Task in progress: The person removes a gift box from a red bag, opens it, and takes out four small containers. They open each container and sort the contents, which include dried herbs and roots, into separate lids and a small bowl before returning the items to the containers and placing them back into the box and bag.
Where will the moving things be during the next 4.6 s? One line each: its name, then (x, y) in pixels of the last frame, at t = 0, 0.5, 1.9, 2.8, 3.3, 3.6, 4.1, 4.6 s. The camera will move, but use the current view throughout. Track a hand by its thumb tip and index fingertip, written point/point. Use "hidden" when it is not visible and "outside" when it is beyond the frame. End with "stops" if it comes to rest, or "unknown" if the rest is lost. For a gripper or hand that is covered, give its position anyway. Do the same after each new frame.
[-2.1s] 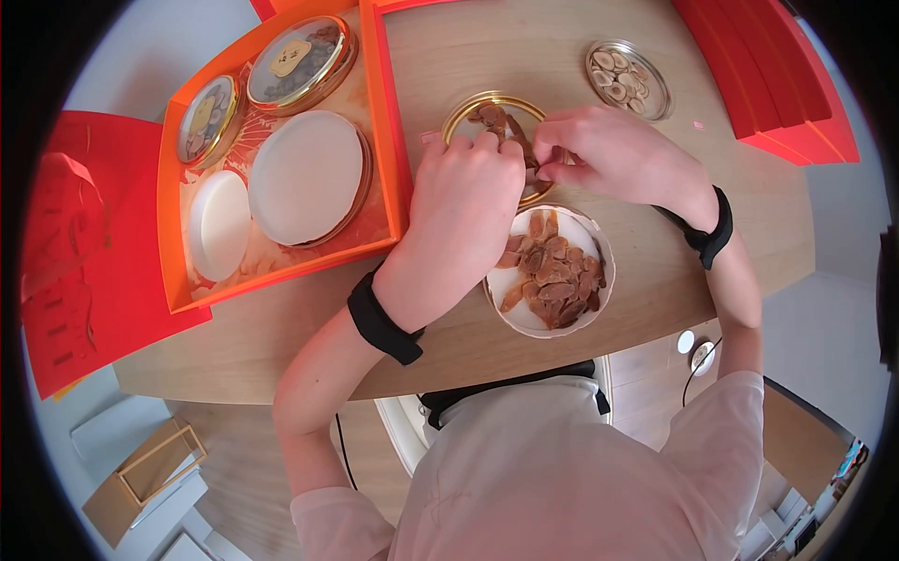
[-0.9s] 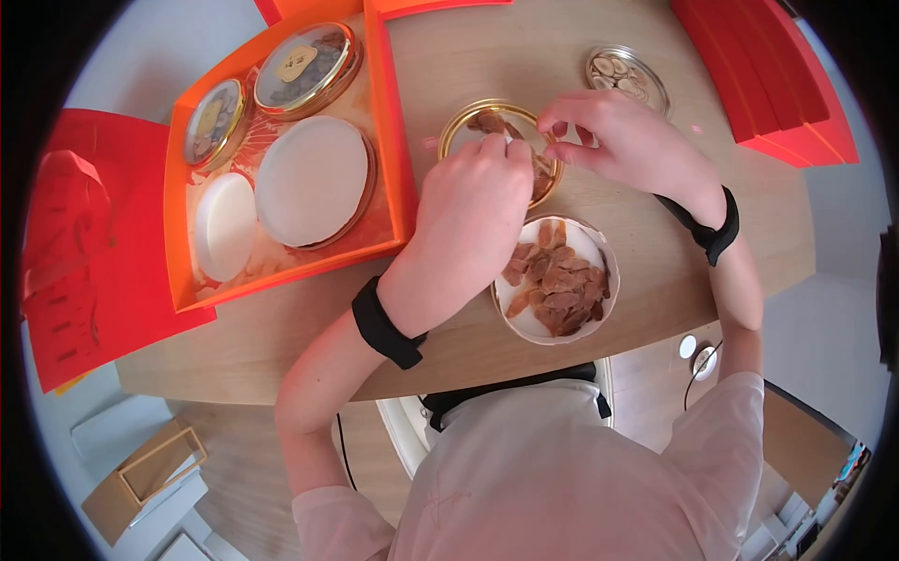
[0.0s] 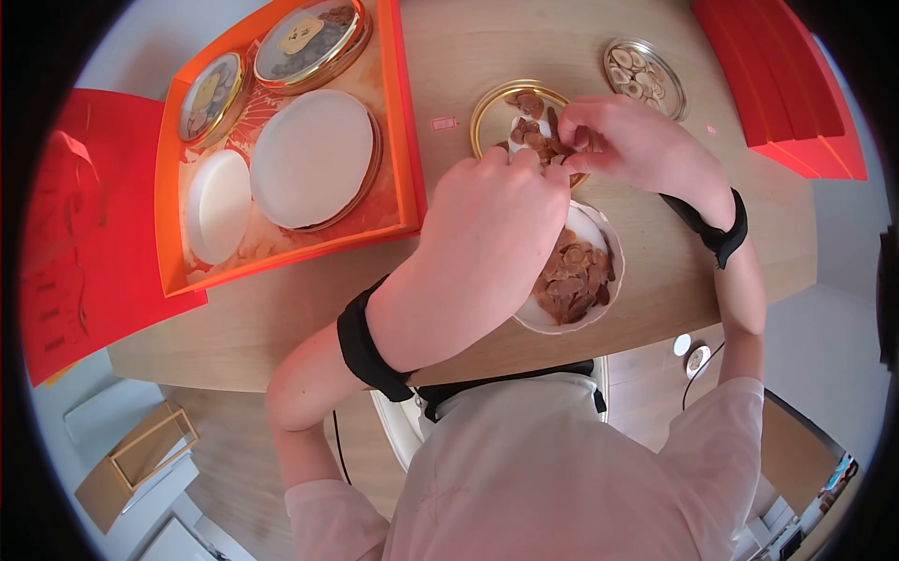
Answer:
brown dried root slices: (544, 139) (541, 134) (548, 137) (549, 127) (566, 149) (564, 151) (567, 148) (560, 146)
left hand: (510, 218)/(527, 196) (509, 215)/(524, 188) (501, 202)/(513, 173) (493, 202)/(507, 177) (518, 175)/(519, 155) (516, 167)/(518, 151) (510, 173)/(517, 155) (504, 182)/(513, 159)
right hand: (570, 164)/(576, 143) (576, 132)/(570, 123) (545, 141)/(526, 103) (559, 152)/(543, 90) (557, 147)/(538, 126) (553, 140)/(541, 127) (556, 146)/(545, 133) (561, 142)/(548, 133)

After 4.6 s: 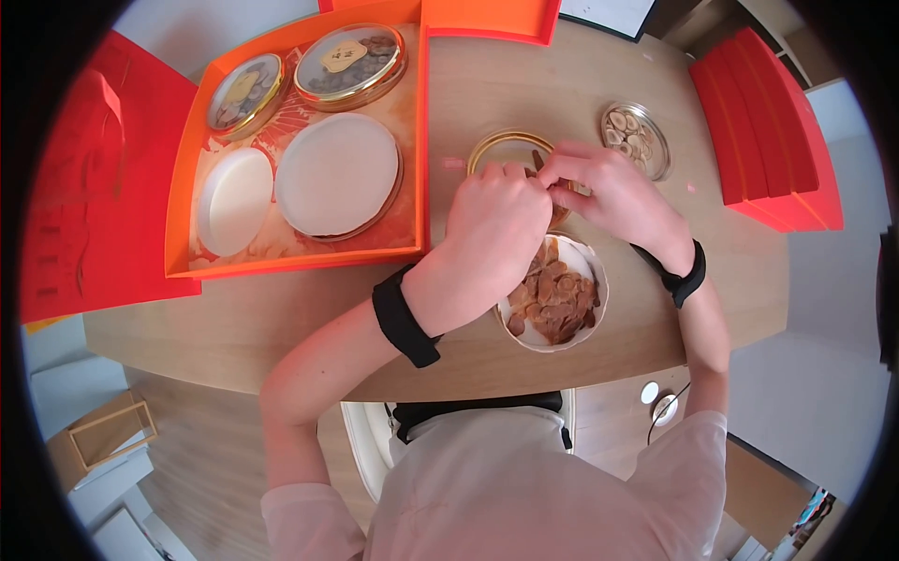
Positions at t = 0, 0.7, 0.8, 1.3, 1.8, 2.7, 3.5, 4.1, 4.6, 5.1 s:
left hand: (502, 223)/(512, 203) (506, 217)/(514, 200) (508, 216)/(515, 201) (552, 275)/(549, 268) (499, 224)/(505, 207) (508, 211)/(524, 186) (510, 219)/(529, 197) (511, 217)/(527, 194) stops
right hand: (555, 193)/(546, 185) (561, 185)/(557, 175) (560, 184)/(557, 172) (563, 178)/(559, 168) (579, 232)/(576, 220) (553, 187)/(536, 169) (562, 181)/(549, 170) (562, 180)/(553, 174) (578, 218)/(573, 211) (563, 196)/(558, 178)

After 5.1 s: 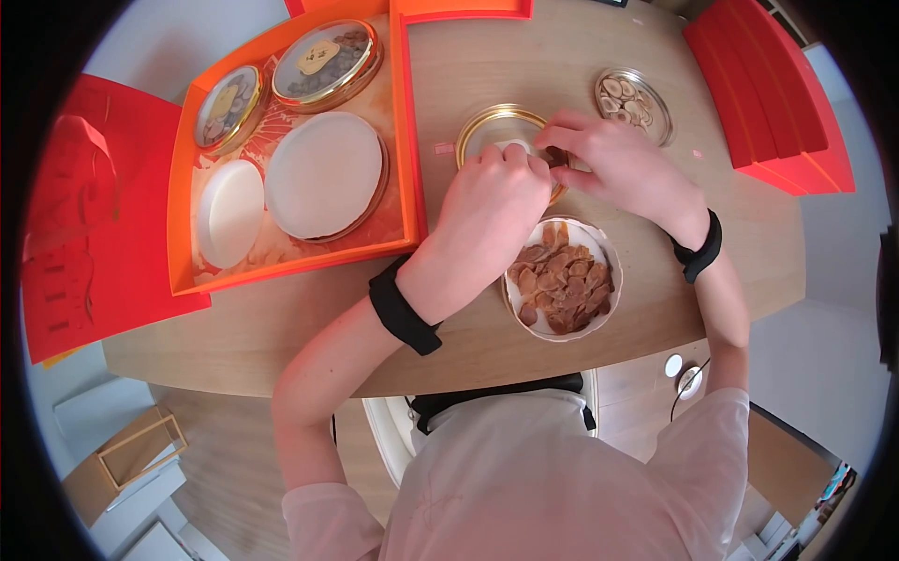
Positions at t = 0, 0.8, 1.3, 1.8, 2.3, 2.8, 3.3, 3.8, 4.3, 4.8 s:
brown dried root slices: (556, 160) (555, 156) (554, 153) (563, 285) stops
left hand: (507, 195)/(517, 173) (514, 188)/(517, 172) (511, 186)/(515, 166) (509, 190)/(520, 165) (505, 184)/(515, 165) (563, 298)/(578, 281) (524, 218)/(534, 201) (510, 190)/(508, 173) (502, 191)/(510, 178) (498, 192)/(516, 175)
right hand: (560, 170)/(552, 153) (560, 164)/(564, 154) (561, 157)/(569, 146) (571, 262)/(566, 242) (550, 162)/(545, 145) (554, 163)/(549, 151) (557, 154)/(550, 143) (572, 199)/(563, 179) (557, 167)/(551, 157) (559, 178)/(558, 167)

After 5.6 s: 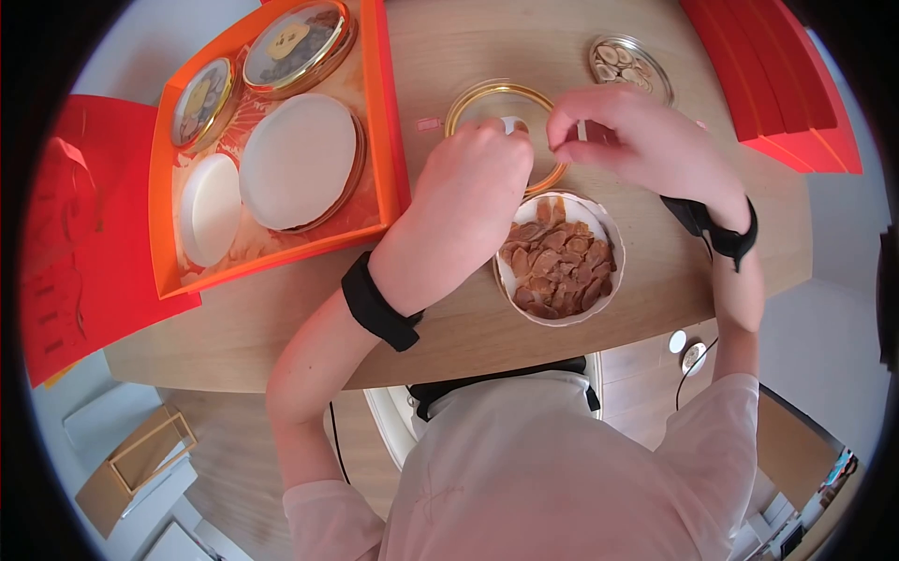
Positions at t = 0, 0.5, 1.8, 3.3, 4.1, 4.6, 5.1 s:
clear gold-rimmed lid with yellow label: (506, 137) (506, 137) (508, 136) (576, 164) (588, 179) (561, 169) (578, 243)
left hand: (494, 168)/(510, 153) (495, 179)/(500, 171) (497, 169)/(504, 167) (580, 258)/(581, 239) (603, 313)/(621, 287) (553, 264)/(490, 69) (575, 335)/(551, 143)
right hand: (567, 156)/(562, 147) (540, 133)/(526, 118) (548, 112)/(557, 101) (661, 161)/(657, 136) (676, 167)/(679, 142) (643, 146)/(656, 125) (631, 200)/(649, 196)

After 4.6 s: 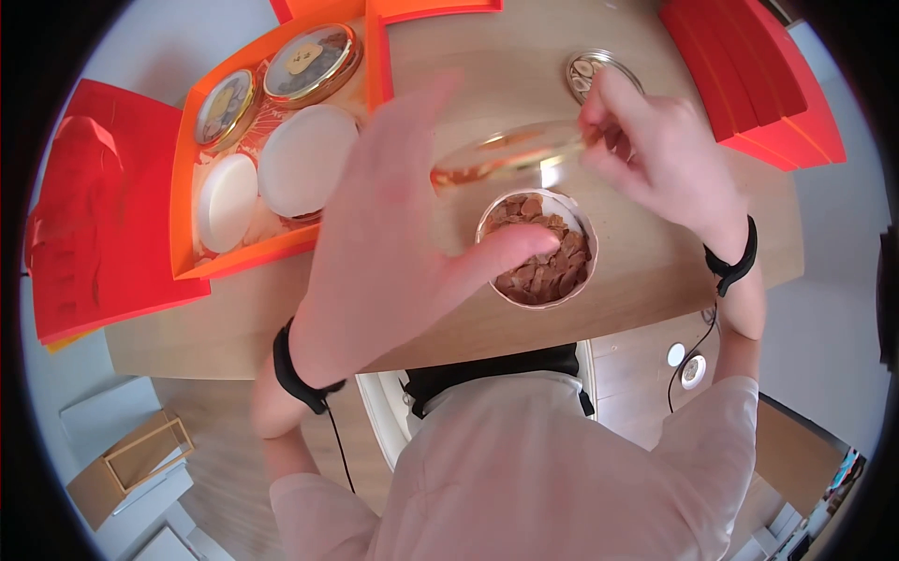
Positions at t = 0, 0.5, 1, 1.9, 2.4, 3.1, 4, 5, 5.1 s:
clear gold-rimmed lid with yellow label: (517, 154) (539, 213) (530, 231) (530, 248) (508, 234) (509, 235) (502, 245) stops
left hand: (515, 234)/(452, 78) (543, 305)/(518, 141) (524, 287)/(533, 171) (509, 305)/(538, 198) (489, 296)/(511, 185) (484, 298)/(512, 187) (467, 298)/(498, 203) stops
right hand: (597, 137)/(604, 117) (594, 188)/(606, 180) (579, 294)/(547, 168) (562, 300)/(545, 180) (546, 279)/(514, 163) (546, 289)/(516, 169) (540, 291)/(510, 185) stops

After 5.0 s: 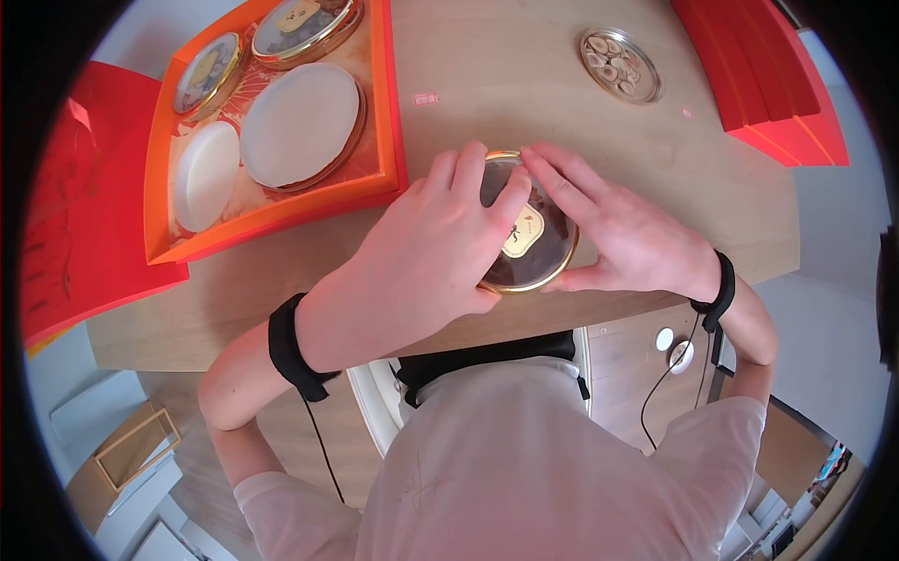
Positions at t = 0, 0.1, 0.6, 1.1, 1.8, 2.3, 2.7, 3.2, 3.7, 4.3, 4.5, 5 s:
clear gold-rimmed lid with yellow label: (514, 223) (514, 222) (514, 223) (505, 224) (503, 227) (503, 228) (503, 231) (510, 226) (491, 230) (537, 147) (290, 37) (168, 172)
round container with white paper liner: (515, 233) (515, 233) (515, 233) (507, 231) (505, 233) (506, 236) (507, 238) (512, 233) (491, 237) (497, 160) (262, 91) (170, 184)
brown dried root slices: (527, 259) (527, 259) (527, 259) (525, 253) (519, 255) (522, 258) (525, 261) (529, 254) (497, 266) (502, 155) (222, 84) (152, 192)
left hand: (476, 277)/(515, 175) (475, 277)/(513, 176) (477, 291)/(513, 179) (519, 305)/(490, 156) (508, 306)/(498, 143) (512, 303)/(501, 141) (499, 299)/(524, 158) (508, 288)/(537, 156) (460, 326)/(472, 165) (417, 312)/(435, 256) (451, 330)/(462, 284) (449, 320)/(459, 282)
right hand: (559, 279)/(524, 162) (554, 277)/(525, 161) (555, 281)/(525, 158) (535, 296)/(519, 148) (524, 299)/(515, 153) (532, 307)/(510, 154) (543, 307)/(515, 158) (544, 291)/(527, 156) (514, 307)/(458, 179) (560, 231)/(485, 60) (365, 136)/(210, 3) (217, 191)/(133, 171)

